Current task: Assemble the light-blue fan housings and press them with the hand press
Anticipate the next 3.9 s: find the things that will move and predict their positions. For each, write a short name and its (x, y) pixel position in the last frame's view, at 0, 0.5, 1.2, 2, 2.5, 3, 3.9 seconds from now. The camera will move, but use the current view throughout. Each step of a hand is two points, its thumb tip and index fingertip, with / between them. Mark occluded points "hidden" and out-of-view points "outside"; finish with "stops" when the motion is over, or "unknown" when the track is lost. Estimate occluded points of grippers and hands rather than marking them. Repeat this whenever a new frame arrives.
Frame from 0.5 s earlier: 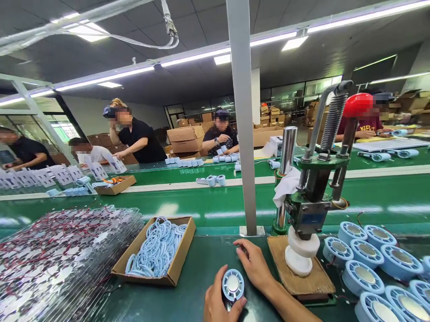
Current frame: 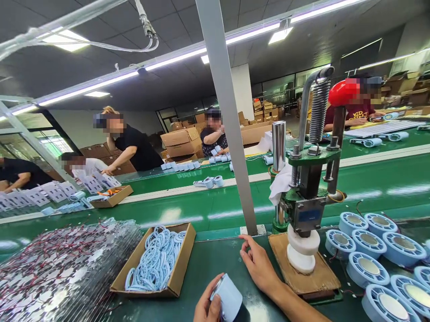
light-blue fan housing: (234, 290) (231, 289) (230, 292) (228, 287) (241, 277) (240, 276) (239, 273)
light-blue plastic ring cover: hidden hidden hidden hidden (224, 318) (226, 312) (239, 271)
right hand: (244, 252)/(238, 239) (243, 256)/(237, 246) (243, 258)/(238, 248) outside/(217, 263) (235, 276)/(235, 241) (247, 251)/(246, 232) (247, 245)/(244, 229)

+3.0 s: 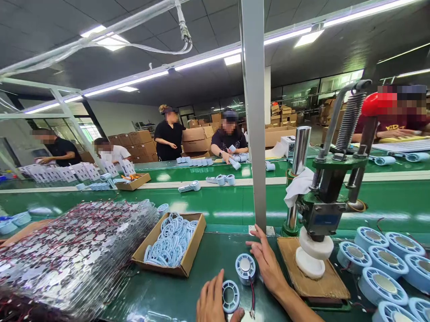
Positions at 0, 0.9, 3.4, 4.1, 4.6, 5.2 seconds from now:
light-blue fan housing: (245, 267) (246, 262) (305, 249) (308, 263) (305, 254) (322, 253)
light-blue plastic ring cover: (229, 296) (246, 261) hidden hidden hidden hidden
press lever with red knob: (378, 105) (378, 105) outside (374, 99) stops
light-blue fan housing: (163, 209) (163, 209) (163, 209) (163, 209) (194, 203) (261, 253)
left hand: (234, 307)/(224, 274) (246, 271)/(240, 240) (313, 262)/(296, 234) (268, 239)/(270, 233) (205, 202)/(203, 198) (261, 259)/(259, 237)
right hand: (256, 244)/(255, 227) (256, 239)/(254, 225) outside (295, 250)/(319, 229) (297, 245)/(325, 229) (314, 248)/(338, 236)

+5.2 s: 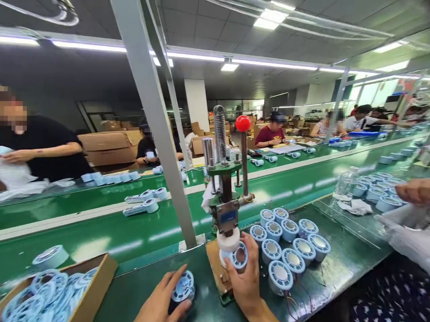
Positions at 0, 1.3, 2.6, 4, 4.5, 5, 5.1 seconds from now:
light-blue fan housing: (237, 256) (271, 277) hidden hidden hidden hidden hidden
light-blue fan housing: (182, 288) (178, 301) outside outside stops
left hand: (186, 293)/(187, 264) (187, 311)/(189, 278) outside/(185, 297) outside outside outside outside
right hand: (230, 254)/(244, 236) (250, 269)/(261, 247) unknown

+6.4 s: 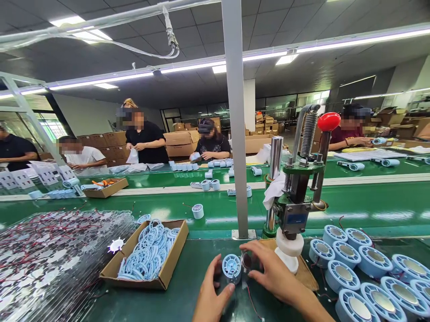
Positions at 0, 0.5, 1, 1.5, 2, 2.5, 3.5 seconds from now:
light-blue fan housing: (232, 268) (233, 275) (232, 278) (231, 279) (231, 281) (232, 280) (232, 287)
metal disc module with red wires: (247, 261) (235, 272) (233, 273) (233, 275) (233, 277) (233, 277) (236, 281)
left hand: (232, 283)/(221, 256) (236, 293)/(226, 258) (237, 293)/(227, 261) (238, 292)/(231, 262) (237, 293)/(231, 261) (239, 291)/(230, 263) (204, 272)/(204, 251)
right hand: (255, 276)/(238, 252) (248, 281)/(223, 262) (244, 277)/(224, 270) (240, 277)/(225, 273) (240, 283)/(225, 274) (239, 278)/(225, 273) (236, 282)/(236, 254)

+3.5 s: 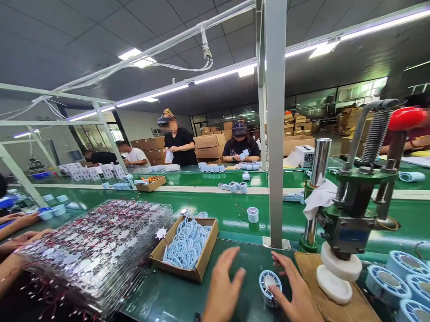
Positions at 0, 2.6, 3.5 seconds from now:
light-blue fan housing: (270, 287) (280, 289) outside
metal disc module with red wires: (270, 283) (279, 285) outside
left hand: (238, 267)/(236, 246) (173, 229)/(177, 227) (261, 312)/(258, 275)
right hand: (271, 283)/(270, 255) (286, 316)/(277, 261) outside/(295, 292)

